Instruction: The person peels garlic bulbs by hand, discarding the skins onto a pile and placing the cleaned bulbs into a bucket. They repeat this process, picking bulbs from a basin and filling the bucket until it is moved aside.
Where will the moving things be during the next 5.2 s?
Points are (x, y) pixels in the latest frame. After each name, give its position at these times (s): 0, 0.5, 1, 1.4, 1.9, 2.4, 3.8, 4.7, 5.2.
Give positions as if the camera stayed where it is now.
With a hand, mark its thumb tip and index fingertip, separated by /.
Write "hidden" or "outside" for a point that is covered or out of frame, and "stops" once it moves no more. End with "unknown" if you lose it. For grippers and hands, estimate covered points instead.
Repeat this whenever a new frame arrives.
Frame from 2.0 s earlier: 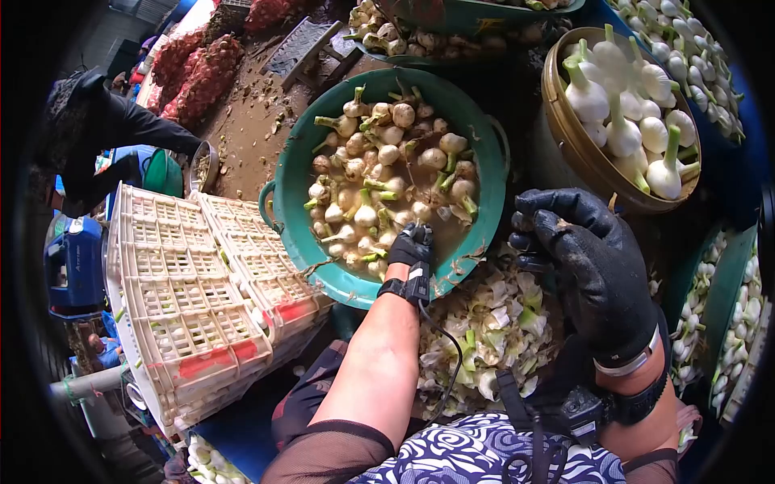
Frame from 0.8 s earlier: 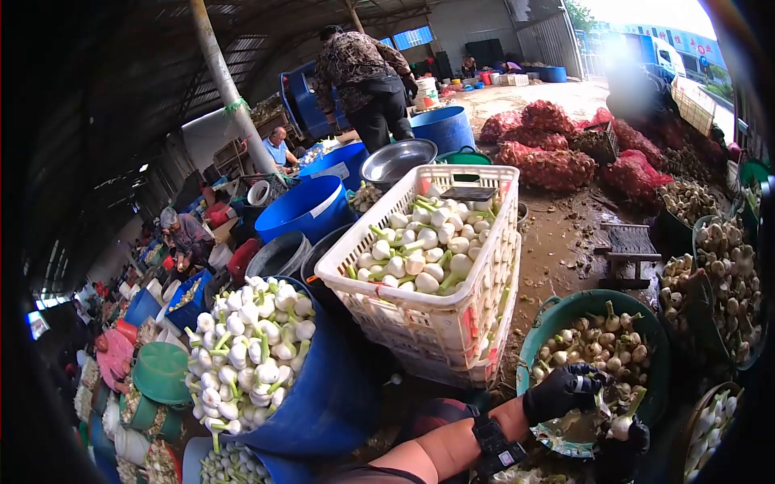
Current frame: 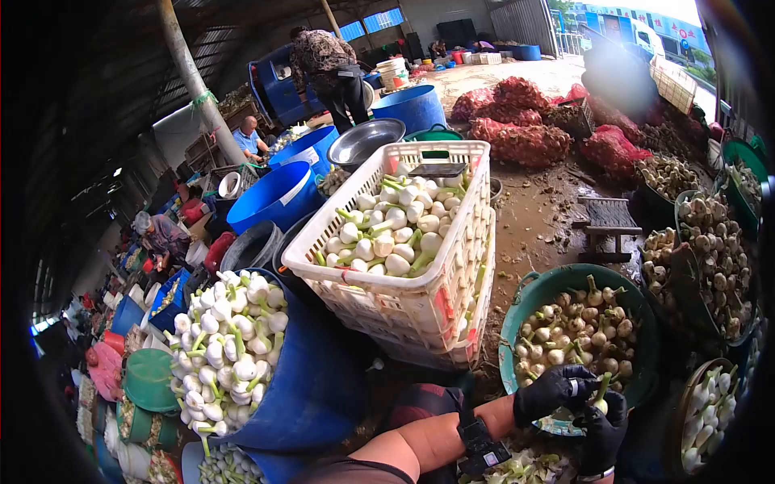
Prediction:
garlic bulb with green stem: (597, 408) (600, 401) (603, 406) (603, 411) (598, 427) (589, 415) (603, 413) (609, 421) (609, 419)
left hand: (589, 384)/(595, 382) (587, 387)/(595, 387) (593, 393)/(600, 391) (592, 402)/(598, 398) (584, 409)/(597, 390) (585, 400)/(590, 396) (592, 411)/(604, 398) (594, 417)/(603, 406) (593, 398)/(602, 376)
right hand: (594, 405)/(600, 397) (588, 419)/(613, 388) (607, 410)/(609, 393) (619, 406)/(609, 393) (623, 410)/(594, 422) (588, 430)/(594, 424) (603, 422)/(614, 414) (599, 434)/(616, 406) (620, 416)/(619, 405)

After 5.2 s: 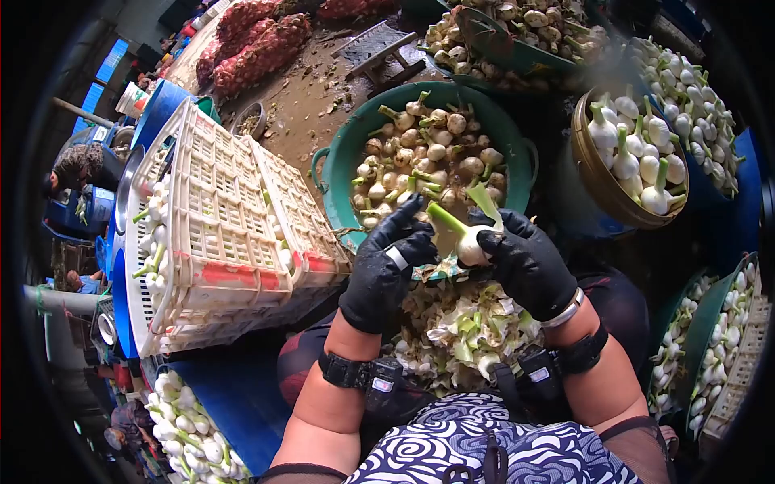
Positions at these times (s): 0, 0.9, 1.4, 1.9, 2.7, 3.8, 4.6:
garlic bulb with green stem: (473, 244) (448, 244) (712, 415) hidden hidden hidden hidden
large garlic bulb with green stem: hidden hidden hidden hidden (437, 223) (458, 235) (463, 261)
left hand: (423, 239)/(421, 202) (421, 231)/(432, 225) (460, 253)/(465, 225) (438, 252)/(446, 239) (435, 216)/(432, 213) (430, 235)/(439, 226) (441, 256)/(450, 233)
right hand: (485, 233)/(476, 218) (469, 279)/(470, 257) (711, 413)/(713, 410) (721, 396)/(725, 380) (526, 193)/(520, 186) (471, 221)/(450, 218) (484, 222)/(451, 242)

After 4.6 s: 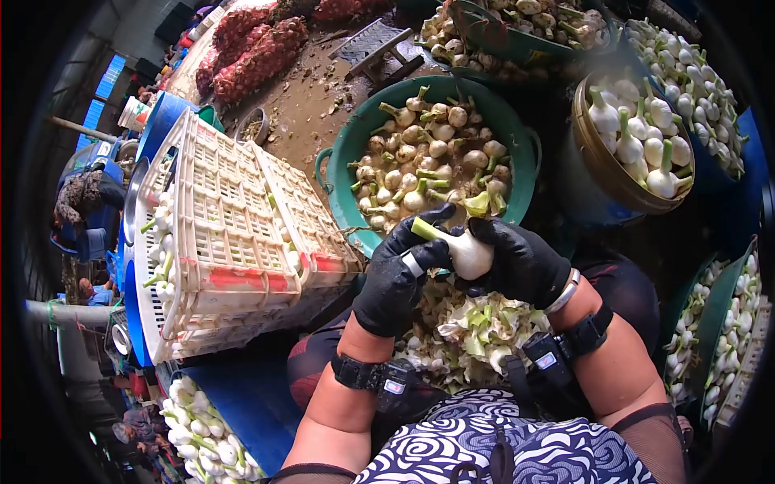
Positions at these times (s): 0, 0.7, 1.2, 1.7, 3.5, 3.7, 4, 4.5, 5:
large garlic bulb with green stem: (469, 254) (459, 223) (646, 107) stops
garlic bulb with green stem: hidden hidden hidden (445, 206) (474, 273) (482, 246) (456, 241) (462, 212) (479, 209)
left hand: (442, 250)/(451, 225) (431, 212)/(436, 196) (579, 100)/(588, 86) (446, 219)/(443, 215) (459, 245)/(471, 224) (444, 247)/(451, 219) (429, 228)/(436, 213) (426, 217)/(436, 201) (467, 241)/(469, 227)
right hand: (483, 213)/(453, 235) (494, 234)/(498, 221) (620, 180)/(615, 170) (588, 171)/(581, 166) (478, 274)/(467, 268) (482, 246)/(475, 236) (476, 232)/(470, 224) (473, 239)/(490, 211) (495, 224)/(495, 223)

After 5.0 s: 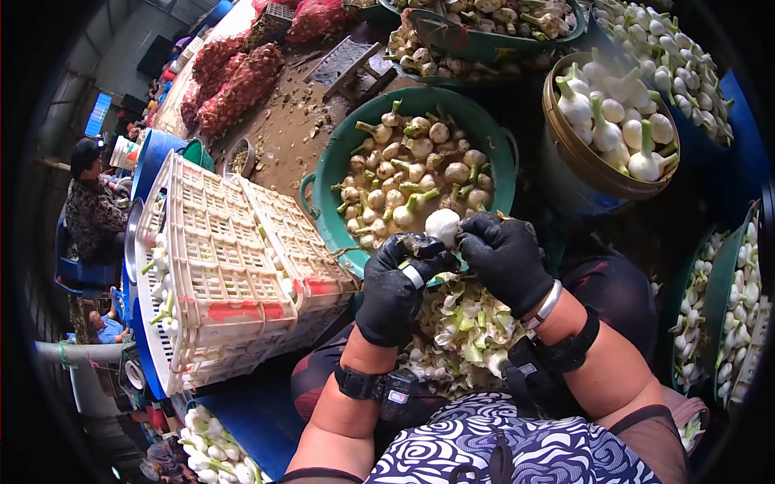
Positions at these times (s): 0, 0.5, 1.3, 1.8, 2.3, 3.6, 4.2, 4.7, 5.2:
garlic bulb with green stem: hidden hidden hidden hidden (415, 240) (429, 268) (400, 237) (417, 242) (423, 251)
left hand: (433, 259)/(434, 245) (412, 249)/(420, 225) (441, 261)/(429, 260) (406, 246)/(408, 238) (388, 239)/(394, 240) (382, 243)/(398, 227) (375, 230)/(386, 222) (389, 233)/(395, 224) (407, 236)/(411, 223)
right hand: (461, 239)/(462, 238) (463, 232)/(465, 218) (535, 190)/(530, 199) (475, 210)/(471, 198) (407, 267)/(406, 219) (430, 236)/(417, 258) (424, 269)/(423, 259) (448, 260)/(448, 245) (440, 265)/(446, 256)

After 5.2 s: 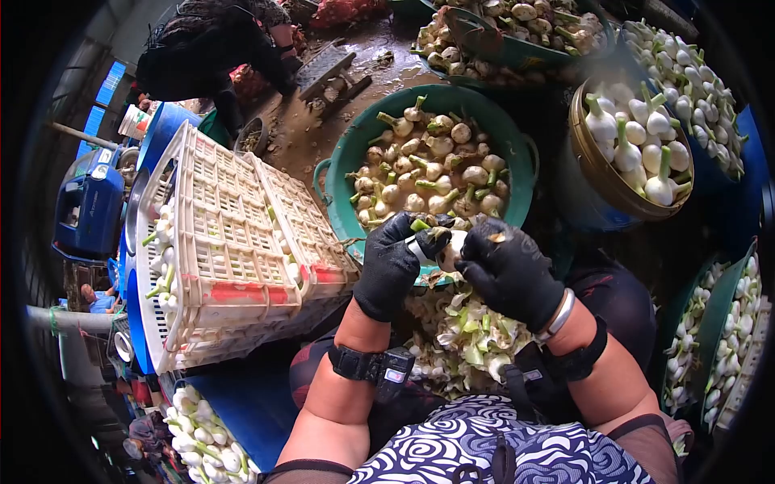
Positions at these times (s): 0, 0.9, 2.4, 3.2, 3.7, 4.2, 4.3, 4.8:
garlic bulb with green stem: (452, 249) (437, 233) hidden hidden hidden hidden hidden hidden
garlic bulb with green stem: hidden hidden hidden (431, 240) (439, 244) (436, 238) (434, 241) (446, 257)
left hand: (438, 232)/(442, 220) (429, 249)/(418, 209) (447, 241)/(448, 236) (431, 233)/(427, 235) (408, 243)/(419, 239) (409, 245)/(417, 236) (407, 246)/(415, 239) (419, 262)/(423, 247)
right hand: (466, 264)/(474, 256) (466, 333)/(468, 326) (530, 290)/(531, 274) (485, 243)/(491, 216) (436, 268)/(432, 218) (435, 251)/(430, 208) (435, 245)/(429, 213) (452, 246)/(436, 248)

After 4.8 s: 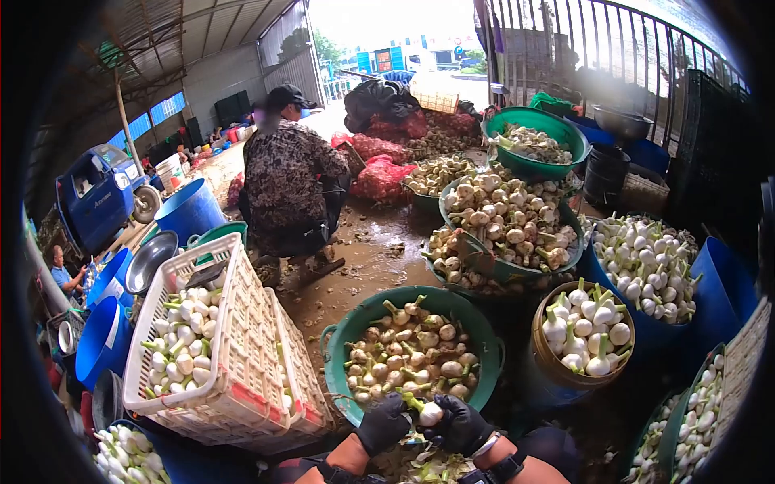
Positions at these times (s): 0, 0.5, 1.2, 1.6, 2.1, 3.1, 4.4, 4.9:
garlic bulb with green stem: (430, 414) (442, 403) (444, 393) (428, 402) (406, 395) (664, 429) hidden hidden
garlic bulb with thick stem: hidden hidden hidden hidden hidden hidden (406, 422) (442, 406)
left hand: (411, 415)/(416, 406) (421, 412)/(423, 403) (411, 400)/(422, 389) (411, 402)/(417, 389) (391, 392)/(398, 384) (422, 414)/(426, 404) (399, 418)/(400, 411) (422, 392)/(431, 395)
right hand: (435, 408)/(424, 408) (433, 414)/(436, 395) (436, 405)/(441, 383) (439, 399)/(438, 377) (427, 446)/(422, 437) (657, 432)/(655, 426) (497, 374)/(494, 370) (431, 425)/(452, 378)

